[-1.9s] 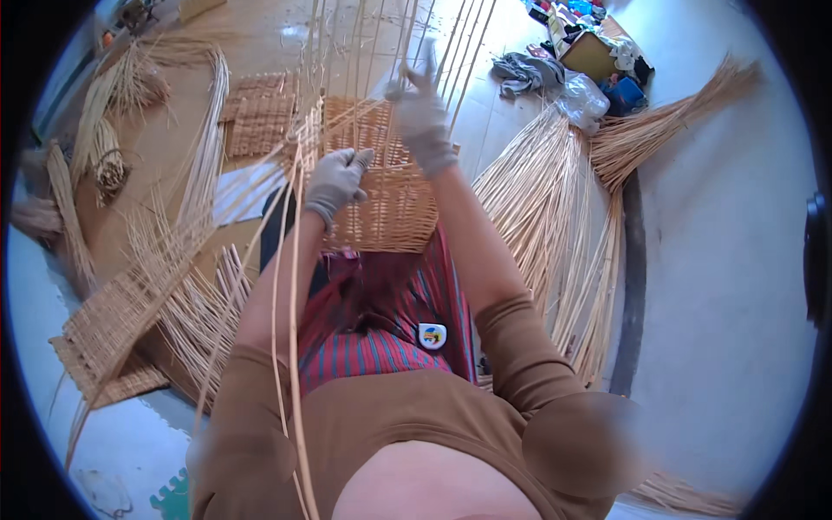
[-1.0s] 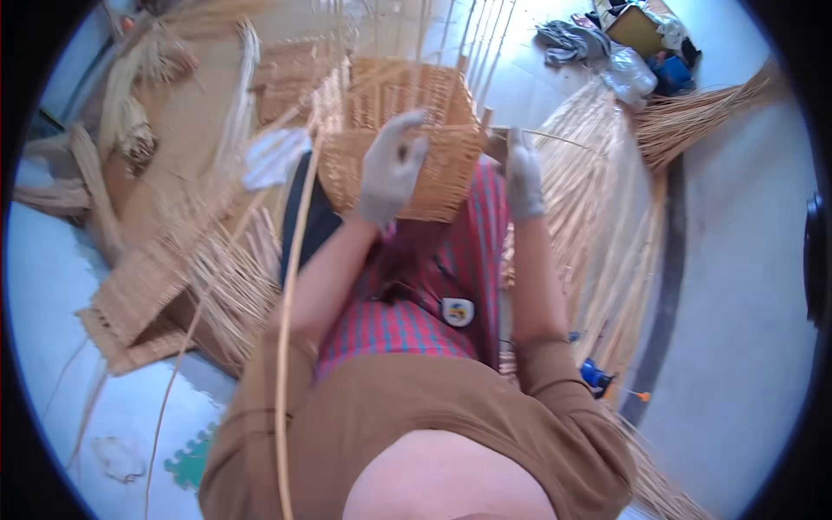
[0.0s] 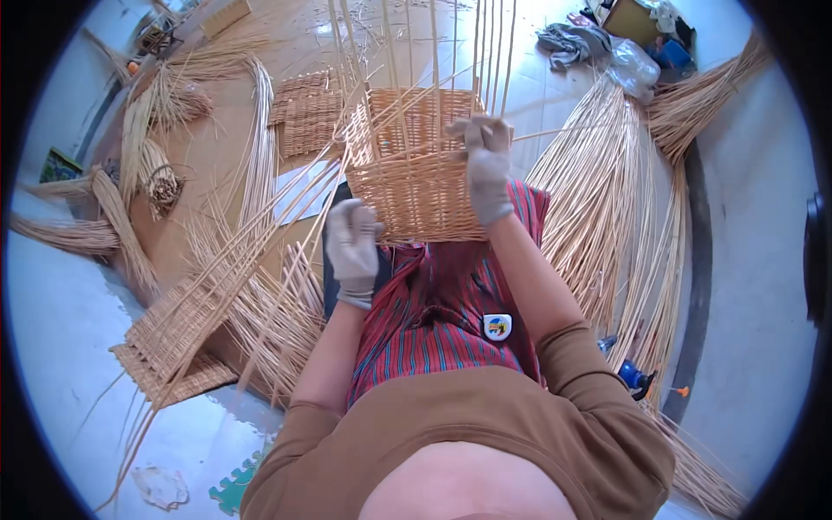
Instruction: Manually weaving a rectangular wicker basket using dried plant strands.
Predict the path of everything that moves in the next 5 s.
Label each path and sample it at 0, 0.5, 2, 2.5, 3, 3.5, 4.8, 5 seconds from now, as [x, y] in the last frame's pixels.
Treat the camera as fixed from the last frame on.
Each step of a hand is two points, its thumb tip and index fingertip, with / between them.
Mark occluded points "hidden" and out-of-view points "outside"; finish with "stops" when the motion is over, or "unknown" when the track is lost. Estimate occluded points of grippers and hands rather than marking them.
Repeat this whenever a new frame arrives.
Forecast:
rectangular wicker basket: [416, 165] [426, 169] stops
left hand: [365, 204]/[360, 187] [400, 153]/[402, 140] [372, 173]/[375, 170] [346, 223]/[339, 200] [362, 177]/[348, 161] [385, 156]/[368, 141] [427, 146]/[425, 153] [440, 136]/[431, 142]
right hand: [465, 121]/[471, 115] [433, 96]/[437, 65] [526, 172]/[514, 176] [363, 354]/[365, 324] [482, 148]/[475, 143] [413, 108]/[407, 95] [498, 112]/[500, 89] [516, 145]/[512, 132]

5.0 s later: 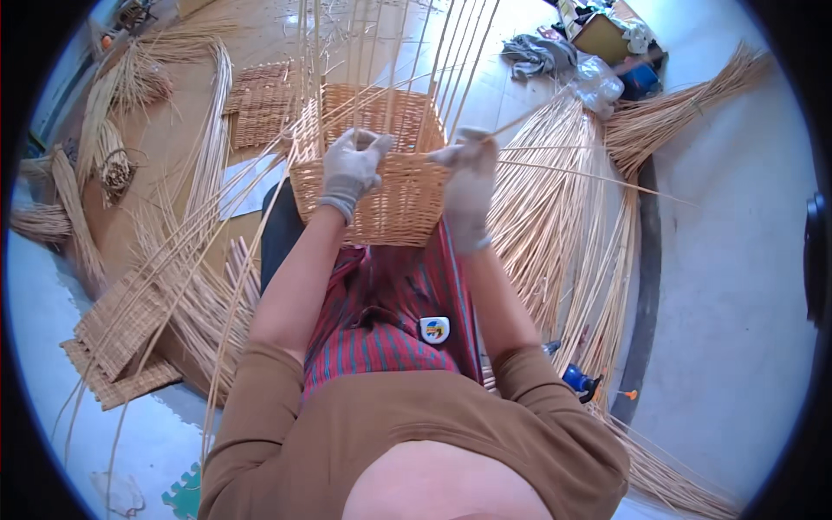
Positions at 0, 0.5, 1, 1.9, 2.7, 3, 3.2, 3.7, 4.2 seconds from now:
left hand: [388, 136]/[379, 142] [426, 140]/[411, 134] [444, 175]/[452, 128] [480, 95]/[471, 79] [375, 173]/[388, 146] [324, 199]/[296, 174] [325, 203]/[296, 174] [311, 197]/[296, 158] [309, 199]/[293, 158]
right hand: [464, 150]/[461, 136] [479, 106]/[485, 87] [516, 134]/[521, 119] [439, 138]/[458, 135] [388, 162]/[400, 145] [375, 155]/[398, 122] [321, 96]/[368, 94] [324, 92]/[388, 110] [297, 85]/[331, 57]

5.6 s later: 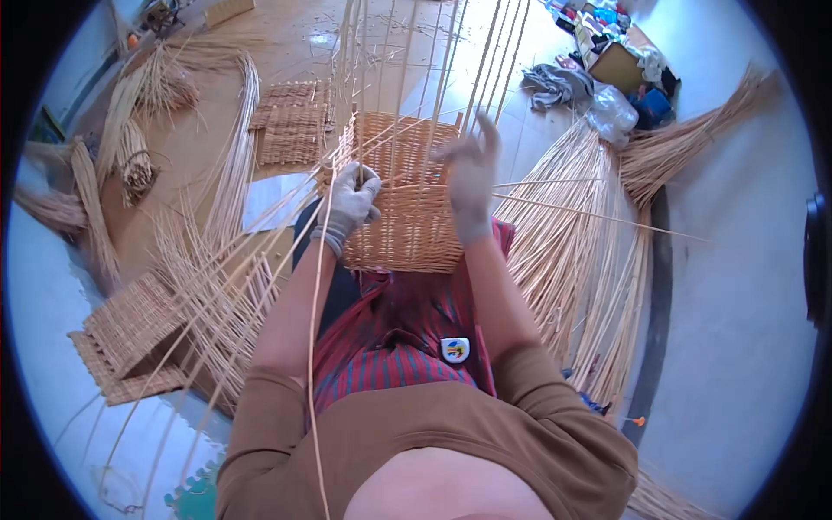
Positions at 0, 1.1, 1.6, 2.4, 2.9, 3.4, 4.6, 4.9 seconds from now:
left hand: [378, 178]/[375, 179] [336, 200]/[332, 193] [347, 202]/[342, 166] [362, 193]/[348, 180] [434, 210]/[447, 171] [416, 217]/[408, 191] [354, 206]/[350, 193] [375, 173]/[370, 157]
right hand: [449, 143]/[467, 115] [443, 211]/[455, 173] [363, 270]/[353, 259] [477, 195]/[479, 189] [513, 180]/[518, 164] [389, 157]/[410, 131] [449, 185]/[441, 181] [428, 144]/[427, 130]

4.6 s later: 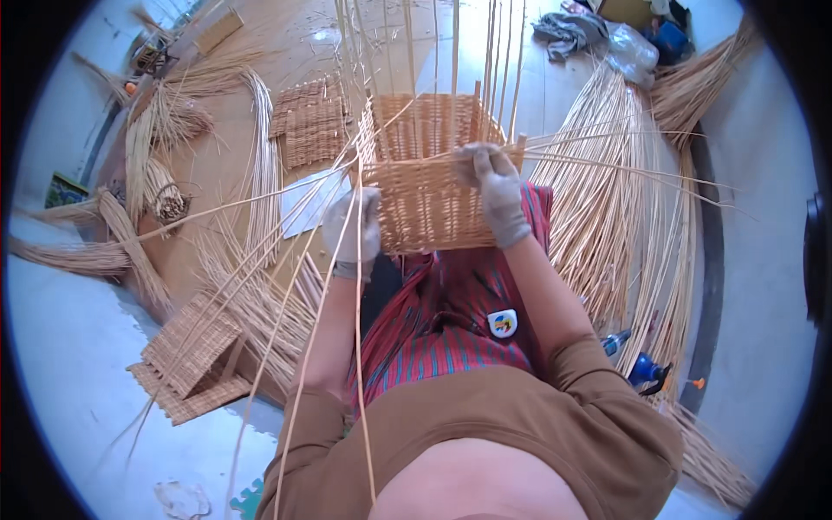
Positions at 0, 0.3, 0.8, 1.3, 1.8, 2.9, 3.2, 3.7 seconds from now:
left hand: [380, 195]/[373, 183] [396, 157]/[387, 142] [458, 184]/[464, 138] [396, 180]/[388, 174] [341, 209]/[348, 196] [378, 163]/[368, 151] [374, 164]/[363, 154] [421, 158]/[422, 158]
right hand: [473, 155]/[464, 153] [440, 118]/[436, 104] [488, 102]/[499, 71] [498, 194]/[492, 178] [345, 261]/[329, 241] [402, 116]/[404, 89] [429, 103]/[443, 64] [493, 148]/[495, 138]

